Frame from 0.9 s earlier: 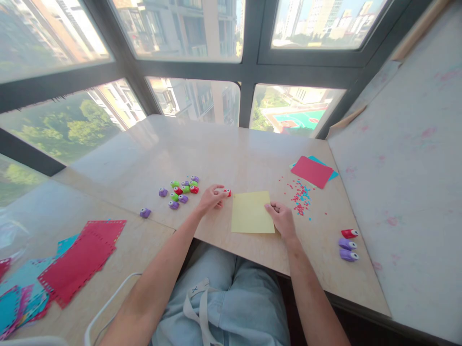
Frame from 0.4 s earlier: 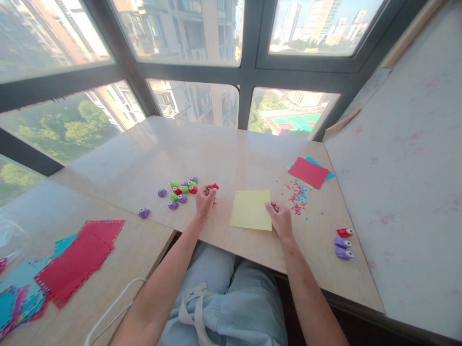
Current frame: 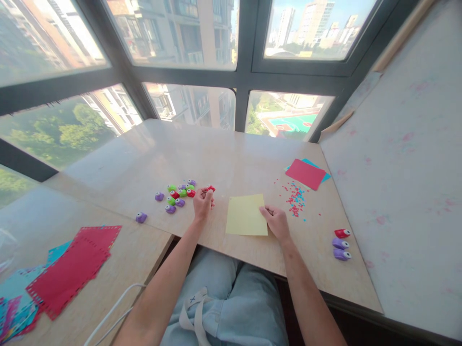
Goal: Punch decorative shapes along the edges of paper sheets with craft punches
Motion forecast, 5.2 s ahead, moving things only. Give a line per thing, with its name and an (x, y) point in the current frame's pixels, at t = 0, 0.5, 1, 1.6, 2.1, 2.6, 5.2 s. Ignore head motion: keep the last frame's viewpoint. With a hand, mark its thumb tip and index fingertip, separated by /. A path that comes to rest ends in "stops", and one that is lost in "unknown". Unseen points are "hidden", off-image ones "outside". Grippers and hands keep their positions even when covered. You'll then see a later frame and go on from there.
yellow paper sheet: (246, 214) (242, 205) (247, 206) (245, 219) (239, 220) (244, 217) (240, 222)
red craft punch: (209, 189) (210, 190) (212, 189) (234, 191) (324, 216) (334, 221) (321, 212)
left hand: (212, 190)/(210, 191) (212, 190)/(210, 191) (212, 190)/(211, 191) (237, 195)/(234, 191) (329, 218)/(325, 218) (336, 221)/(333, 222) (317, 242)/(326, 248)
right hand: (261, 208)/(258, 211) (258, 201)/(255, 206) (259, 214)/(259, 223) (260, 220)/(258, 227) (258, 226)/(256, 219) (258, 223)/(260, 215) (256, 226)/(256, 222)

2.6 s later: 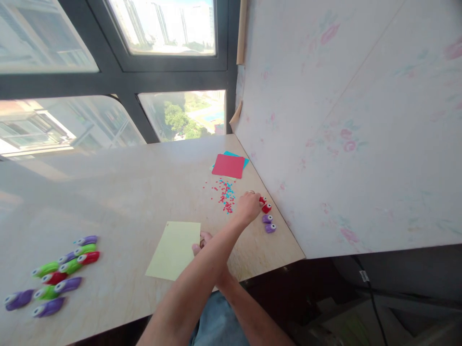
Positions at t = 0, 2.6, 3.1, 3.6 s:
yellow paper sheet: (175, 250) (173, 259) (170, 259) hidden
red craft punch: (263, 201) (221, 223) stops
left hand: (261, 202)/(260, 203) (201, 287)/(221, 276) (183, 293)/(191, 275) (162, 306)/(174, 284)
right hand: (194, 247)/(196, 235) (190, 254)/(193, 246) (189, 253)/(191, 251) unknown

